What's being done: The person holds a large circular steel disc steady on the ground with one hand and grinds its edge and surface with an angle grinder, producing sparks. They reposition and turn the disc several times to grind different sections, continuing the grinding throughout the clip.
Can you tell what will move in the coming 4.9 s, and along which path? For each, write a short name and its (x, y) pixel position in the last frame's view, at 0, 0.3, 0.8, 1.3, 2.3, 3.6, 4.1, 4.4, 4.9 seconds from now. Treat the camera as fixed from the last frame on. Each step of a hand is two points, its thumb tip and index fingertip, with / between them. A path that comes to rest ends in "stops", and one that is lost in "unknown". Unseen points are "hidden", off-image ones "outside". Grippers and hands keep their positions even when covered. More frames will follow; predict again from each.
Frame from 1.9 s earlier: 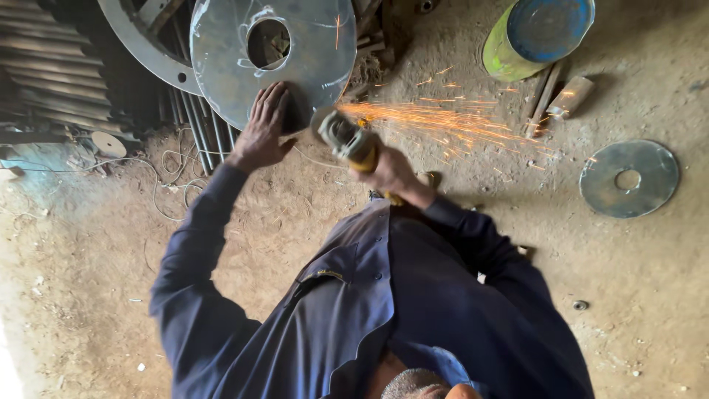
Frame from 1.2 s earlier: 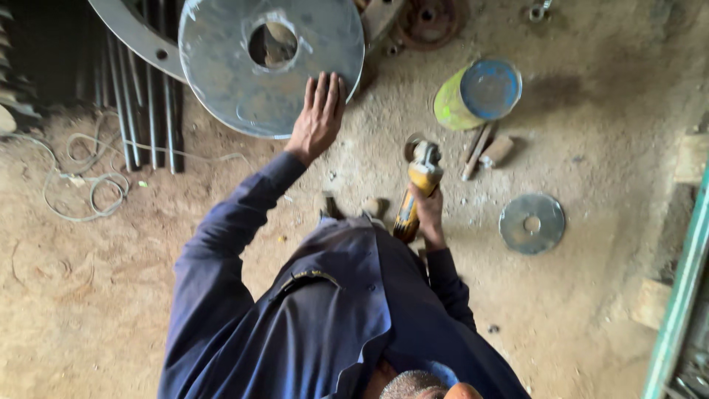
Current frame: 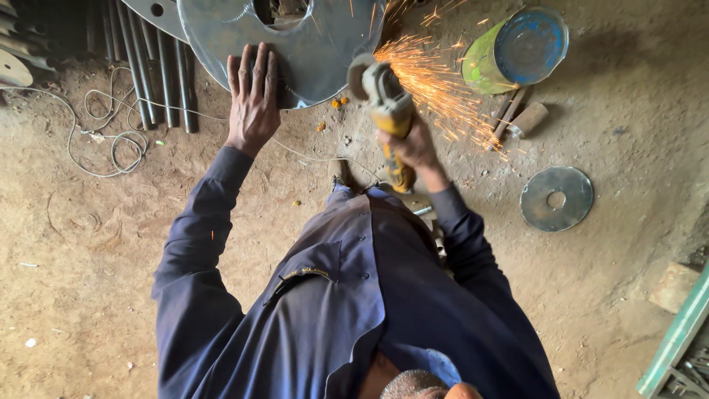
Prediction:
large steel disc with center hole: (282, 22) (278, 25) (271, 34) (268, 29) (255, 25) (270, 19) stops
yellow angle grinder: (392, 120) (402, 102) (370, 138) (393, 99) (347, 144) (426, 161) (371, 150) (389, 119) (387, 120)
left hand: (271, 89)/(268, 51) (296, 119)/(262, 58) (258, 50)/(207, 17) (254, 52)/(207, 19) (229, 54)/(215, 41) (303, 106)/(320, 93) (263, 46)/(229, 3) (259, 33)/(217, 1) (257, 46)/(218, 3)
right hand: (380, 136)/(384, 103) (391, 114)/(390, 93) (357, 160)/(364, 132) (387, 108)/(384, 90) (336, 162)/(340, 136) (413, 161)/(426, 147) (358, 167)/(368, 138) (374, 138)/(378, 108) (375, 138)/(378, 115)

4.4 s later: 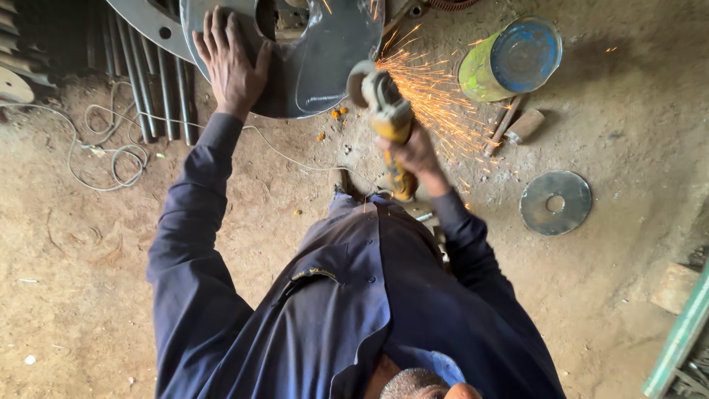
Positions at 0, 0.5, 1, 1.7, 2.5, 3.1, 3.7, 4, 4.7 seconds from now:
large steel disc with center hole: (281, 27) (281, 29) (279, 21) (276, 22) (281, 28) (289, 20) (283, 36) (287, 39) (295, 33)
yellow angle grinder: (391, 124) (389, 125) (398, 107) (357, 160) (381, 126) (386, 161) (419, 166) (399, 163) (416, 118)
left hand: (267, 45)/(227, 15) (265, 57)/(230, 18) (243, 47)/(210, 23) (233, 47)/(212, 31) (240, 39)/(192, 11) (359, 94)/(339, 54) (314, 114)/(326, 101) (303, 122)/(314, 100) (265, 49)/(229, 22)
right hand: (378, 141)/(381, 114) (378, 142)/(380, 121) (389, 118)/(387, 101) (349, 177)/(353, 149) (369, 145)/(371, 118) (376, 173)/(386, 149) (406, 171)/(415, 156) (386, 174)/(392, 152) (407, 131)/(402, 112)

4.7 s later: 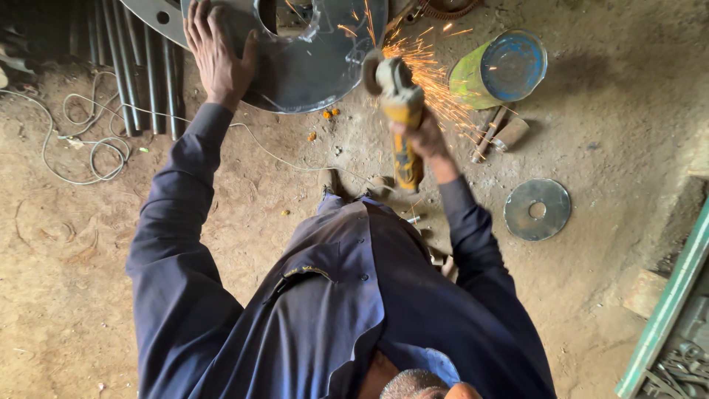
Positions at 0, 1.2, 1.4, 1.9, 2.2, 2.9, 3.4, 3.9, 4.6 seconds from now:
large steel disc with center hole: (285, 22) (268, 29) (264, 38) (263, 37) (269, 49) (277, 50) (270, 48) (266, 45) (279, 61)
yellow angle grinder: (403, 114) (389, 102) (343, 146) (390, 104) (374, 130) (346, 177) (404, 182) (380, 178) (386, 174)
left hand: (253, 36)/(217, 5) (203, 16)/(147, 4) (199, 24)/(141, 11) (199, 31)/(143, 17) (203, 32)/(147, 21) (328, 118)/(314, 80) (321, 117)/(330, 93) (295, 134)/(296, 102) (312, 88)/(288, 50)
right hand: (394, 126)/(390, 107) (379, 113)/(377, 93) (331, 165)/(339, 143) (379, 119)/(377, 100) (365, 145)/(363, 122) (332, 188)/(341, 165) (394, 178)/(403, 169) (365, 187)/(377, 168) (373, 182)/(382, 162)

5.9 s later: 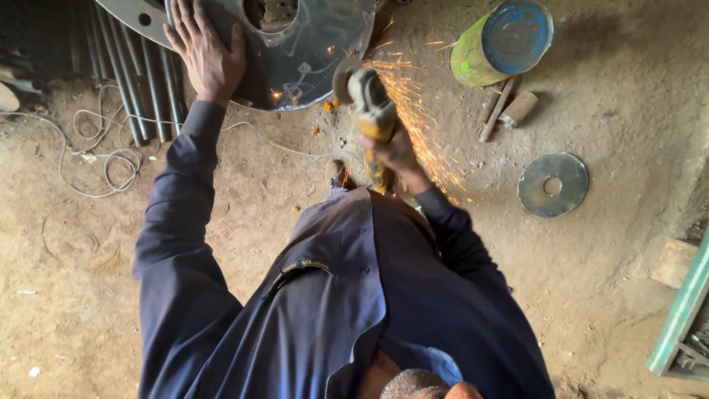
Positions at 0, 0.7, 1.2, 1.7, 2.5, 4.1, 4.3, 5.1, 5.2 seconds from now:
large steel disc with center hole: (271, 20) (247, 16) (245, 22) (243, 28) (253, 25) hidden (263, 41) (245, 42) (244, 40)
yellow angle grinder: (377, 124) (378, 88) (350, 128) (317, 164) (401, 149) (337, 162) (364, 138) (359, 136) (342, 153)
left hand: (237, 27)/outside (203, 13)/outside unknown
right hand: (363, 139)/(367, 112) (366, 97)/(365, 73) (337, 141)/(340, 118) (311, 183)/(315, 150) (387, 150)/(396, 137) (327, 177)/(339, 148) (351, 156)/(355, 131) (346, 155)/(346, 129) (331, 171)/(336, 142)

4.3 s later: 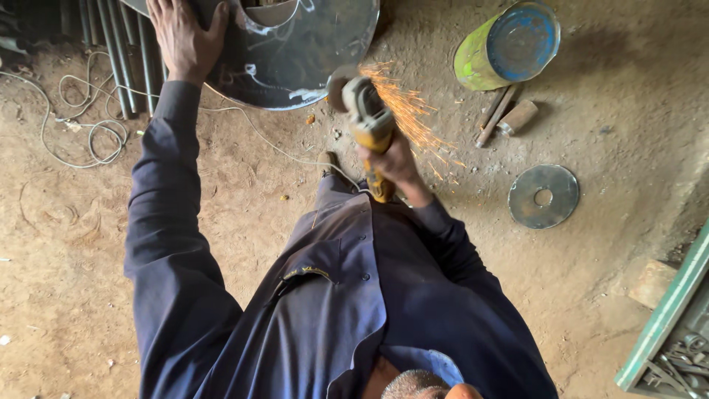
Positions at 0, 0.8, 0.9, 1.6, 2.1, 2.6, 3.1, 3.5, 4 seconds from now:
large steel disc with center hole: (274, 18) (254, 18) (253, 15) (260, 9) (266, 9) (266, 8) outside (262, 7) (277, 37)
yellow angle grinder: (373, 132) (369, 129) (349, 146) (394, 154) (396, 152) (377, 129) (398, 83) (370, 129) (382, 142)
left hand: (221, 14)/outside (205, 12)/outside (204, 12)/outside (319, 106)/(310, 68) (275, 98)/(285, 80) (230, 6)/outside (225, 5)/outside (230, 16)/outside (244, 27)/outside
right hand: (358, 150)/(365, 124) (354, 148)/(355, 120) (336, 163)/(343, 134) (381, 161)/(388, 145) (382, 161)/(391, 141) (365, 139)/(368, 118) (386, 91)/(384, 73) (360, 146)/(362, 123) (371, 154)/(372, 135)

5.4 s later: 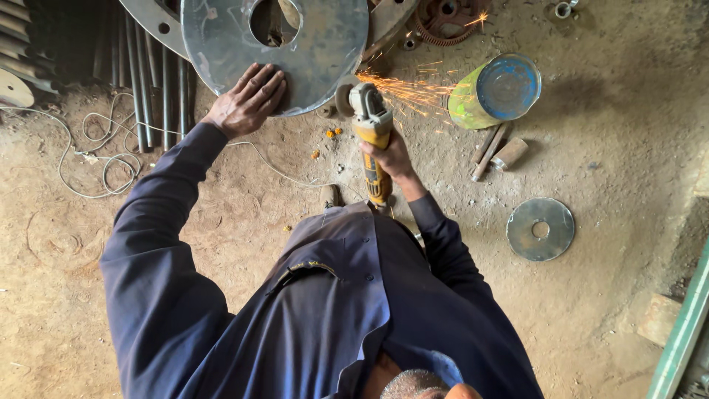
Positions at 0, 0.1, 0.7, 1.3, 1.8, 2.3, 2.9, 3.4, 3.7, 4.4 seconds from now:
large steel disc with center hole: (275, 28) (275, 25) (275, 25) (270, 35) (279, 41) (290, 44) (307, 40) (312, 21) (312, 17) (301, 8)
yellow angle grinder: (374, 136) (383, 127) (370, 159) (395, 164) (394, 133) (380, 166) (467, 177) (496, 181) (505, 168) (497, 116)
left hand: (266, 101)/(283, 82) (265, 101)/(283, 82) (302, 113)/(296, 79) (308, 110)/(317, 89) (287, 125)/(297, 102) (293, 114)/(299, 90) (335, 143)/(323, 129) (326, 105)/(332, 110) (361, 133)/(351, 124) (329, 105)/(343, 76)
right hand: (363, 147)/(364, 127) (371, 135)/(371, 117) (358, 169)/(360, 149) (383, 172)/(388, 155) (384, 140)/(384, 121) (372, 179)/(376, 151) (469, 163)/(466, 164) (502, 167)/(498, 164) (516, 153)/(512, 150) (500, 102)/(503, 103)

